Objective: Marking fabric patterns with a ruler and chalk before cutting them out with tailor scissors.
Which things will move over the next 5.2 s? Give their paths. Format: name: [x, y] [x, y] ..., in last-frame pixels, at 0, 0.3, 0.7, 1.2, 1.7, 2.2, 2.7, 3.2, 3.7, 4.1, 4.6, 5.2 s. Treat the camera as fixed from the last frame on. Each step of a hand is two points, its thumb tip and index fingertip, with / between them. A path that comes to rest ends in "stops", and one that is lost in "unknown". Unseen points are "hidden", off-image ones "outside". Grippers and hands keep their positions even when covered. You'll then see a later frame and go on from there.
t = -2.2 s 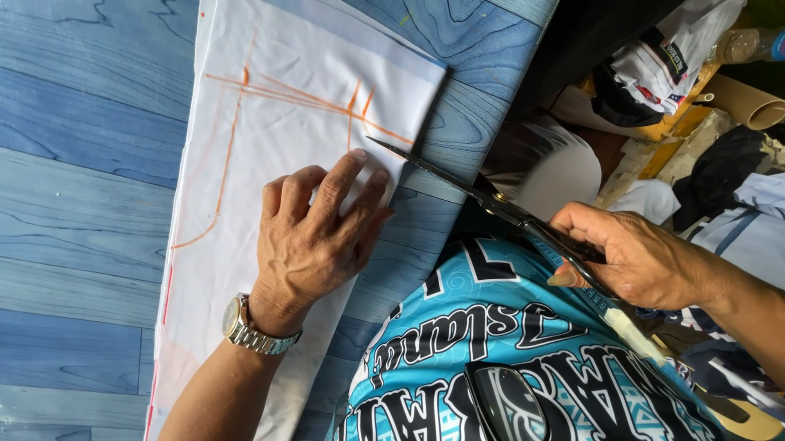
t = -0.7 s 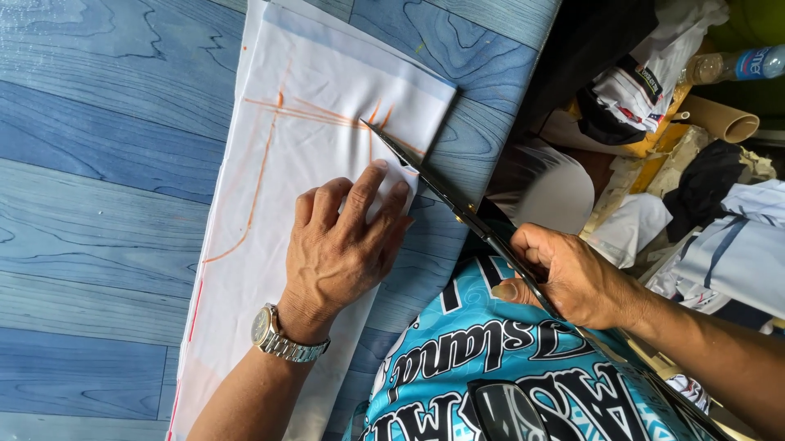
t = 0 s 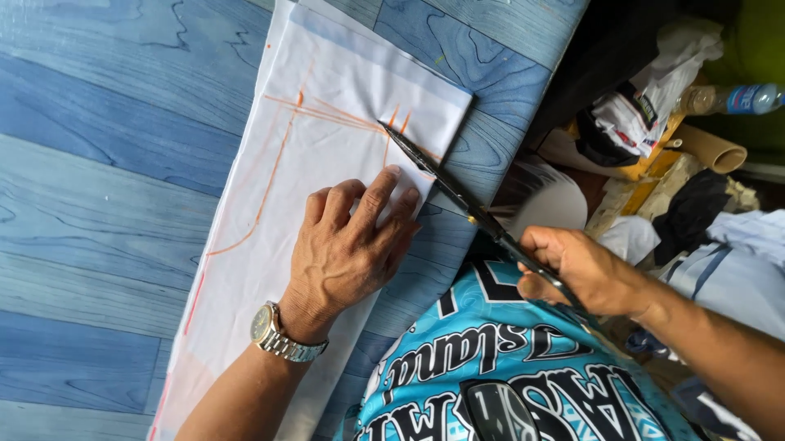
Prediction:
black tailor scissors: [481, 217] [512, 168] [479, 148] [477, 149] [452, 147] [440, 142] [408, 131] [479, 99] [580, 200] [551, 206] [549, 149] outside
long folded white fabric with markings: [258, 282] [258, 282] [258, 282] [258, 282] [258, 282] [258, 282] [258, 282] [258, 282] [300, 376] [245, 356] stops
left hand: [415, 216]/[411, 190] [406, 223]/[404, 199] [404, 220]/[398, 196] [401, 216]/[397, 191] [393, 215]/[390, 193] [386, 214]/[382, 200] [394, 223]/[385, 208] [386, 226]/[399, 202] [358, 178]/[356, 180] [407, 235]/[395, 244] [338, 281]/[318, 264] [393, 283]/[359, 267]
right hand: [516, 286]/[526, 274] [577, 224]/[585, 210] [545, 205]/[555, 177] [536, 212]/[551, 178] [513, 214]/[533, 176] [497, 203]/[526, 176] [467, 192]/[495, 170] [571, 192]/[575, 170] [660, 267]/[650, 245] [615, 263]/[623, 253] [630, 212]/[634, 190] outside

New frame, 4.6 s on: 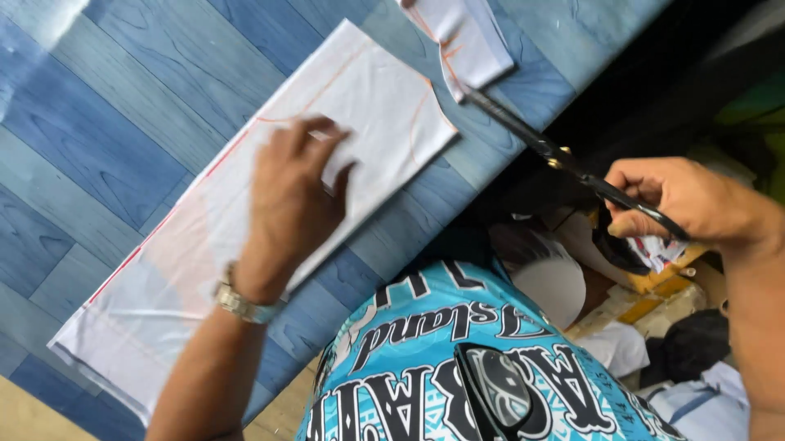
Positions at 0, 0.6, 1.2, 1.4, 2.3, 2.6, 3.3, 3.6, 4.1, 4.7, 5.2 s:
black tailor scissors: [558, 158] outside outside outside outside outside outside outside outside outside [427, 1]
left hand: [354, 161]/[347, 133] [395, 178]/[374, 158] [404, 162]/[382, 147] stops
right hand: [609, 229]/[618, 216] outside outside outside outside outside outside outside outside outside outside

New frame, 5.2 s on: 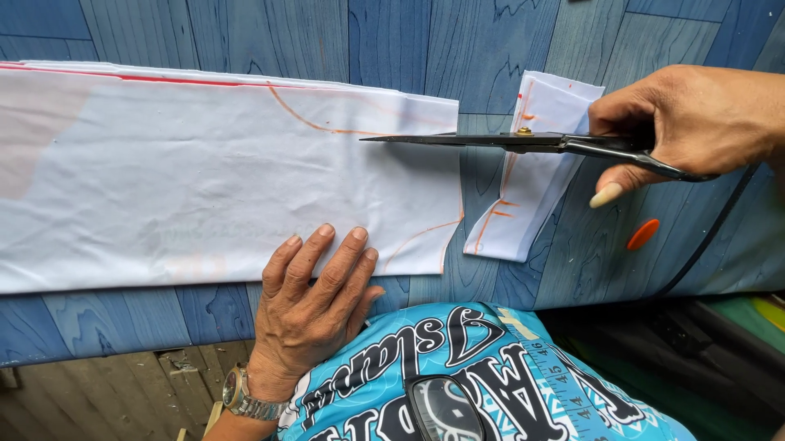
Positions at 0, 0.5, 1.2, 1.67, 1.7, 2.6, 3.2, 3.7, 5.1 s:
black tailor scissors: [525, 141] [502, 151] [468, 169] [444, 199] [443, 202] [429, 213] [397, 218] [383, 217] [589, 258]
long folded white fabric with markings: [178, 181] [178, 181] [178, 181] [178, 181] [178, 181] [178, 181] [178, 181] [178, 181] [121, 231]
narrow curved white fabric offcut: hidden hidden [373, 123] [373, 123] [373, 123] [373, 123] [373, 123] [373, 123] [385, 55]
left hand: [381, 286]/[373, 251] [381, 293]/[371, 252] [182, 231]/[170, 194] [124, 215]/[112, 154] [123, 215]/[112, 153] [119, 203]/[110, 145] [110, 198]/[102, 136] [94, 194]/[95, 132] [404, 135]/[417, 128]
right hand: [591, 201]/[635, 167] [568, 216]/[614, 178] [518, 240]/[560, 219] [481, 279]/[526, 259] [481, 281]/[523, 261] [459, 290]/[495, 279] [413, 298]/[459, 291] [390, 298]/[433, 293] [616, 375]/[586, 349]

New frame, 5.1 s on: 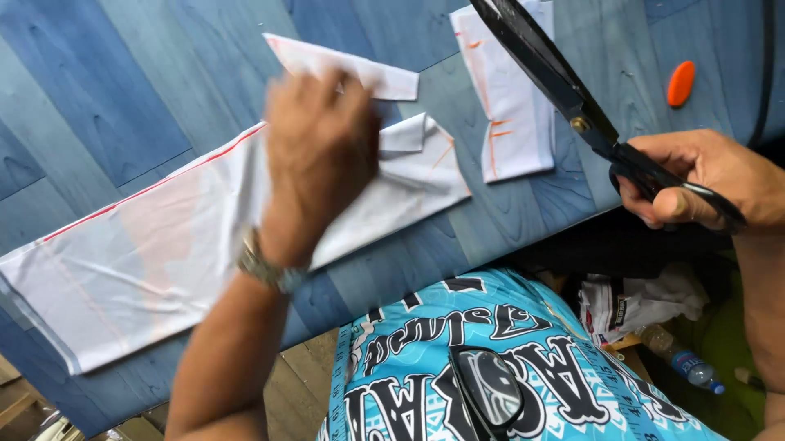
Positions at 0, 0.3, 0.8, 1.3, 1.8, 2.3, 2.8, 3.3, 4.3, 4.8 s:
black tailor scissors: [584, 120] [594, 102] [542, 25] [599, 53] [547, 199] [306, 377] [214, 399] [188, 392] [211, 424] [191, 406]
long folded white fabric with markings: [227, 227] [234, 229] [221, 239] [221, 239] [221, 239] [208, 276] [156, 283] [133, 281] [120, 279] [112, 293]
narrow curved white fabric offcut: [343, 65] [329, 78] [329, 78] [329, 78] [329, 78] hidden hidden hidden hidden hidden
left hand: [362, 100]/[366, 89] [436, 142]/[455, 103] [335, 199]/[294, 169] [325, 175]/[300, 141] [70, 348]/[45, 340] [92, 376]/[82, 377] [87, 372]/[78, 379] [78, 378]/[77, 377] [50, 335]/[45, 330] [83, 375]/[73, 374]
right hand: [656, 205]/[644, 210] [670, 177]/[664, 181] [636, 88]/[636, 86] [678, 131]/[677, 133] [557, 281]/[544, 264] outside/[332, 440] outside outside outside outside

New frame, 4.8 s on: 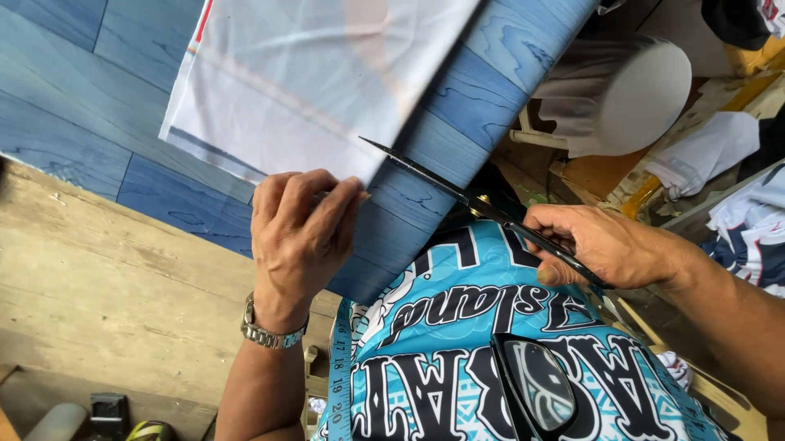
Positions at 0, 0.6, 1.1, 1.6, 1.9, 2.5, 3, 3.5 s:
black tailor scissors: [478, 206] [458, 201] [450, 195] [432, 176] [410, 163] [381, 142] [356, 128] [331, 129]
long folded white fabric with markings: [331, 61] [328, 58] [329, 42] [330, 19] [333, 3] outside outside outside
left hand: [362, 190]/[357, 181] [359, 187]/[349, 175] [355, 190]/[344, 172] [340, 182]/[329, 170] [337, 183]/[328, 168] [325, 187]/[322, 172] [341, 189]/[327, 174] [353, 200]/[352, 187]
right hand: [539, 274]/[541, 257] [494, 275]/[511, 252] [485, 266]/[512, 254] [460, 247]/[500, 233] [440, 233]/[477, 224] [415, 218]/[457, 207] [388, 204]/[443, 186] [365, 209]/[425, 202]

